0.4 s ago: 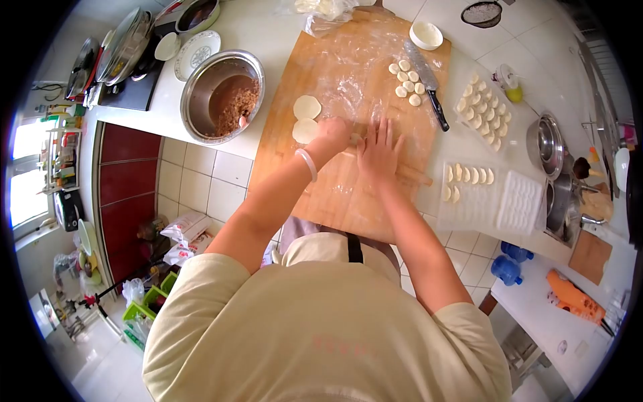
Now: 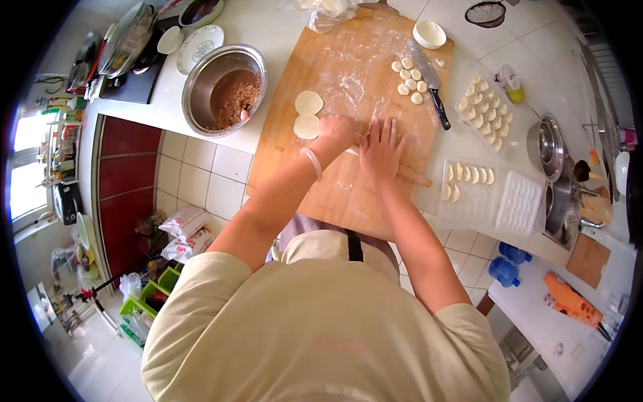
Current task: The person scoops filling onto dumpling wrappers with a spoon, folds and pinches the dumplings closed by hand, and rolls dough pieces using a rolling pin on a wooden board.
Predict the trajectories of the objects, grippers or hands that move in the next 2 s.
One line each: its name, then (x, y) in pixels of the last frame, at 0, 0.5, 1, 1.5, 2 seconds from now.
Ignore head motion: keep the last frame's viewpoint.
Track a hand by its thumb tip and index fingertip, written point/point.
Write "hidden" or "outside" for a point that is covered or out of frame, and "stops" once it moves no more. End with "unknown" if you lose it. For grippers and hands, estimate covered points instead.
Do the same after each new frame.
wooden rolling pin: (387, 166) (373, 185) (373, 180) (376, 183) (395, 162)
round flat dumpling wrapper: (354, 144) (342, 152) (326, 148) (309, 144) (309, 144)
small dough piece: (397, 66) (397, 66) (399, 63) (388, 97) (375, 135)
left hand: (346, 139)/(344, 133) (333, 149)/(332, 145) (394, 74)/(402, 64) (393, 151)/(400, 128) (369, 137)/(369, 130)
right hand: (361, 144)/(377, 124) (350, 188)/(362, 164) (358, 186)/(361, 166) (359, 187)/(362, 169) (377, 134)/(387, 118)

